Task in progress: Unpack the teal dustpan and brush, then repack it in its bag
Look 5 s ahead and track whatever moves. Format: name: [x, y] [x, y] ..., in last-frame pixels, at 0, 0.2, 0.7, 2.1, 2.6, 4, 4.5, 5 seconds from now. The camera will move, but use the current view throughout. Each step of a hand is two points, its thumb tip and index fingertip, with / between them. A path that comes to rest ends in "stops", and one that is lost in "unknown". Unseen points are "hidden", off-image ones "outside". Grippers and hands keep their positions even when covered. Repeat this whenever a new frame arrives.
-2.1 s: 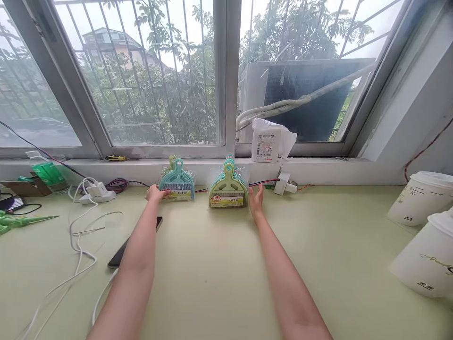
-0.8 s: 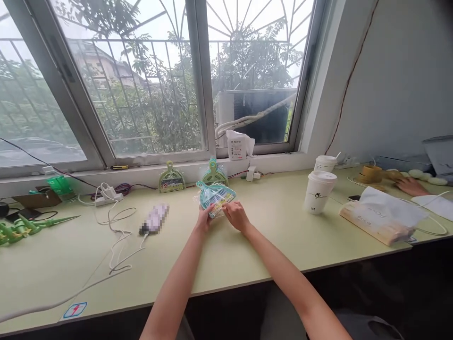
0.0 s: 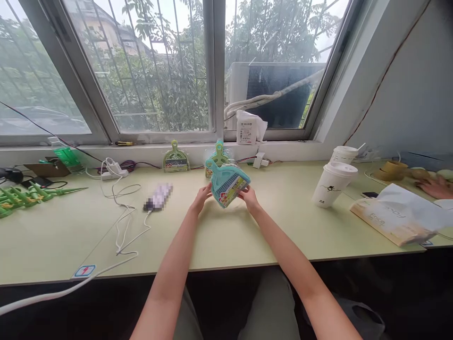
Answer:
teal dustpan: [229, 183] [227, 186] [223, 195] [232, 186] [226, 193] [239, 195] [222, 198] [223, 201]
teal hand brush: [226, 181] [224, 185] [220, 193] [230, 184] [224, 192] [241, 192] [254, 192] [259, 200]
clear plastic bag: [226, 181] [222, 184] [203, 185] [177, 194] stops
colorful label card: [232, 192] [233, 193] [232, 197] [240, 190] [272, 187] [292, 197] stops
left hand: [212, 183]/[218, 187] [208, 182]/[210, 186] [200, 178]/[194, 175] [213, 181]/[210, 177] [215, 184]/[216, 189] [237, 191]/[234, 180] [209, 193]/[212, 189] [207, 190]/[209, 190]
right hand: [233, 188]/[239, 185] [233, 189]/[238, 185] [232, 193]/[233, 188] [242, 186]/[245, 184] [275, 184]/[266, 188] [249, 184]/[247, 186] [260, 183]/[258, 187] [255, 192]/[260, 194]

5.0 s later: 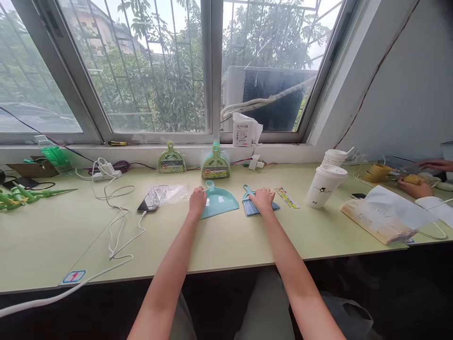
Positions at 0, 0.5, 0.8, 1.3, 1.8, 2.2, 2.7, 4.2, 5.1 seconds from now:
teal dustpan: [219, 202] [226, 201] [245, 207] [243, 207] [243, 206] [236, 199] [222, 191] [221, 186] [227, 187]
teal hand brush: [254, 201] [258, 203] [246, 205] [243, 205] [243, 205] [236, 197] [221, 190] [219, 185] [224, 186]
colorful label card: [287, 198] [287, 198] [287, 198] [287, 198] [287, 198] [287, 198] [274, 194] [230, 187] [235, 192]
left hand: [203, 192]/[205, 191] [210, 197]/[209, 201] [235, 206]/[232, 211] [222, 201]/[228, 202] [220, 203]/[226, 205] [233, 194]/[228, 183] [219, 192]/[217, 188] [223, 194]/[218, 185] [227, 196]/[223, 184]
right hand: [250, 194]/[256, 195] [252, 194]/[255, 194] [240, 196]/[241, 197] [233, 201]/[233, 200] [233, 202]/[233, 201] [234, 187]/[235, 188] [257, 193]/[261, 187] [225, 192]/[223, 187] [234, 190]/[235, 188]

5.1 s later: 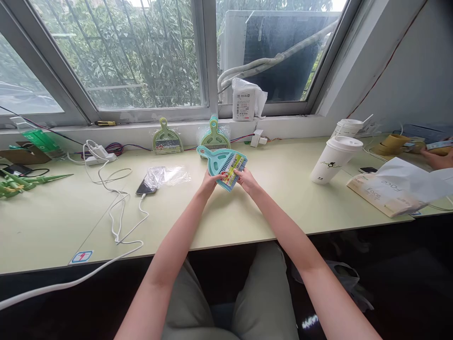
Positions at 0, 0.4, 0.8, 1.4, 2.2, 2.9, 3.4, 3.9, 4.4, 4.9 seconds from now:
teal dustpan: [226, 166] [228, 167] [230, 169] [229, 170] [227, 175] [227, 172] [227, 161] [230, 159] [233, 155] [239, 157]
teal hand brush: [223, 164] [225, 165] [227, 167] [227, 168] [224, 173] [225, 169] [225, 159] [227, 156] [231, 153] [237, 154]
clear plastic bag: [170, 176] [170, 176] [170, 176] [186, 174] [191, 168] [208, 157] [211, 146] [219, 149] [224, 149] [234, 155]
colorful label card: [234, 171] [235, 169] [237, 171] [237, 171] [234, 176] [233, 173] [234, 167] [236, 164] [238, 162] [242, 164]
left hand: [226, 176]/[221, 162] [221, 165]/[222, 164] [193, 177]/[190, 169] [200, 175]/[196, 169] [193, 178]/[201, 175] [213, 167]/[218, 162] [211, 158]/[211, 155] [223, 166]/[224, 159] [228, 167]/[231, 162] [228, 166]/[231, 161]
right hand: [234, 169]/[235, 166] [236, 168]/[237, 165] [238, 169]/[240, 165] [237, 170]/[239, 166] [235, 174]/[237, 170] [232, 171]/[235, 168] [235, 165]/[238, 163] [236, 164]/[238, 162] [238, 163]/[240, 162] [243, 163]/[245, 161]

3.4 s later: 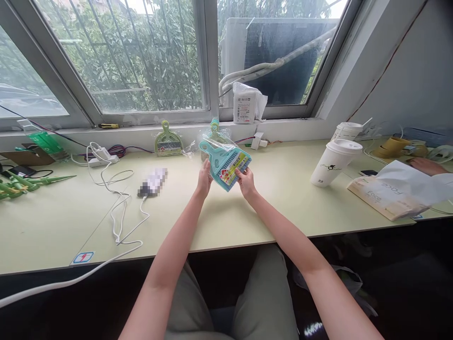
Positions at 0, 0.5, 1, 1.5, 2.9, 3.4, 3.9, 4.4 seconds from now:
teal dustpan: [228, 163] [230, 161] [234, 158] [240, 160] [221, 159] [222, 165] [226, 165] [228, 162]
teal hand brush: [226, 161] [228, 158] [232, 155] [238, 157] [219, 156] [220, 162] [225, 163] [228, 159]
clear plastic bag: [212, 149] [220, 152] [225, 151] [235, 157] [221, 161] [221, 165] [225, 166] [228, 162]
colorful label card: [234, 169] [236, 167] [239, 165] [243, 166] [224, 166] [225, 173] [229, 174] [230, 170]
left hand: [212, 161]/[212, 157] [224, 168]/[225, 161] [228, 170]/[232, 165] [229, 168]/[232, 164] [214, 168]/[210, 161] [215, 174]/[217, 171] [220, 177]/[220, 171] [220, 176]/[216, 168]
right hand: [235, 168]/[239, 166] [236, 167]/[239, 165] [239, 165]/[240, 165] [244, 166]/[246, 164] [245, 164]/[241, 165] [242, 165]/[240, 167] [243, 166]/[247, 158] [244, 168]/[247, 166]

